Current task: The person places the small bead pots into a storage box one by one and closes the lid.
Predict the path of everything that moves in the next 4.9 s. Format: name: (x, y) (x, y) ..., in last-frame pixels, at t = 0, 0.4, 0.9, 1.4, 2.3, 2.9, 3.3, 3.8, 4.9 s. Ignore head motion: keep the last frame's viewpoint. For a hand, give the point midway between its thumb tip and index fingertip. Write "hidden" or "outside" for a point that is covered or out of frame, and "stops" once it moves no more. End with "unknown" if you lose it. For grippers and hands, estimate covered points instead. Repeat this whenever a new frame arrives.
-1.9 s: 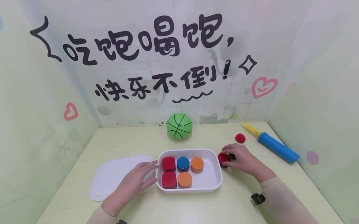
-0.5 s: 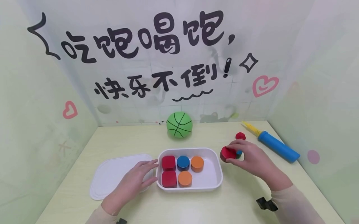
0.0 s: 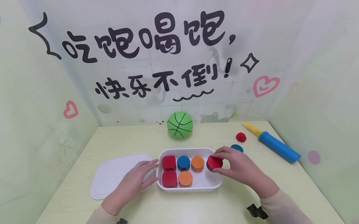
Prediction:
red round bead pot: (214, 163) (205, 174) (201, 179) stops
right hand: (215, 167) (205, 176) (200, 182) (199, 183) (199, 183) (215, 168) (227, 159) (238, 154) (237, 153)

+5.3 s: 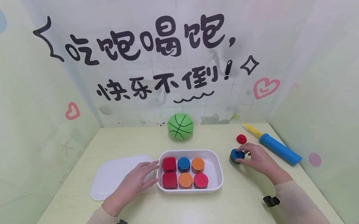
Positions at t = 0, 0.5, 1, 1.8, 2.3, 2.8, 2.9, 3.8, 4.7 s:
blue round bead pot: (237, 156) (229, 156) (218, 160) (211, 168) (211, 171) stops
right hand: (238, 157) (231, 159) (219, 165) (211, 173) (211, 176) (211, 174) (211, 172) (222, 169) (221, 170)

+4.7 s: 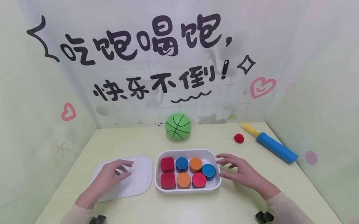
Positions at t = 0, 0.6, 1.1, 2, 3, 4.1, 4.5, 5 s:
white plastic box lid: (126, 180) (126, 180) (120, 178) (120, 176) (115, 159) (167, 161) (178, 167) (181, 166)
left hand: (131, 169) (98, 170) (94, 175) (93, 169) (87, 157) (135, 153) (146, 157) (147, 158)

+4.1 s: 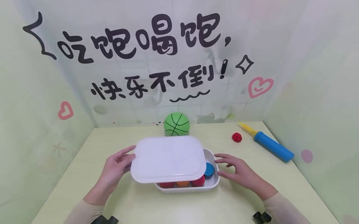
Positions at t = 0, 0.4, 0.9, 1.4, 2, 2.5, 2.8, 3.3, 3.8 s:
white plastic box lid: (169, 159) (179, 166) (182, 165) (184, 158) (185, 158) (187, 166) (188, 169) stops
left hand: (134, 152) (145, 156) (146, 157) (146, 158) (149, 158) (156, 163) stops
right hand: (217, 168) (219, 164) (221, 166) (225, 159) (223, 152) (219, 158) (218, 161) (215, 161) (214, 159)

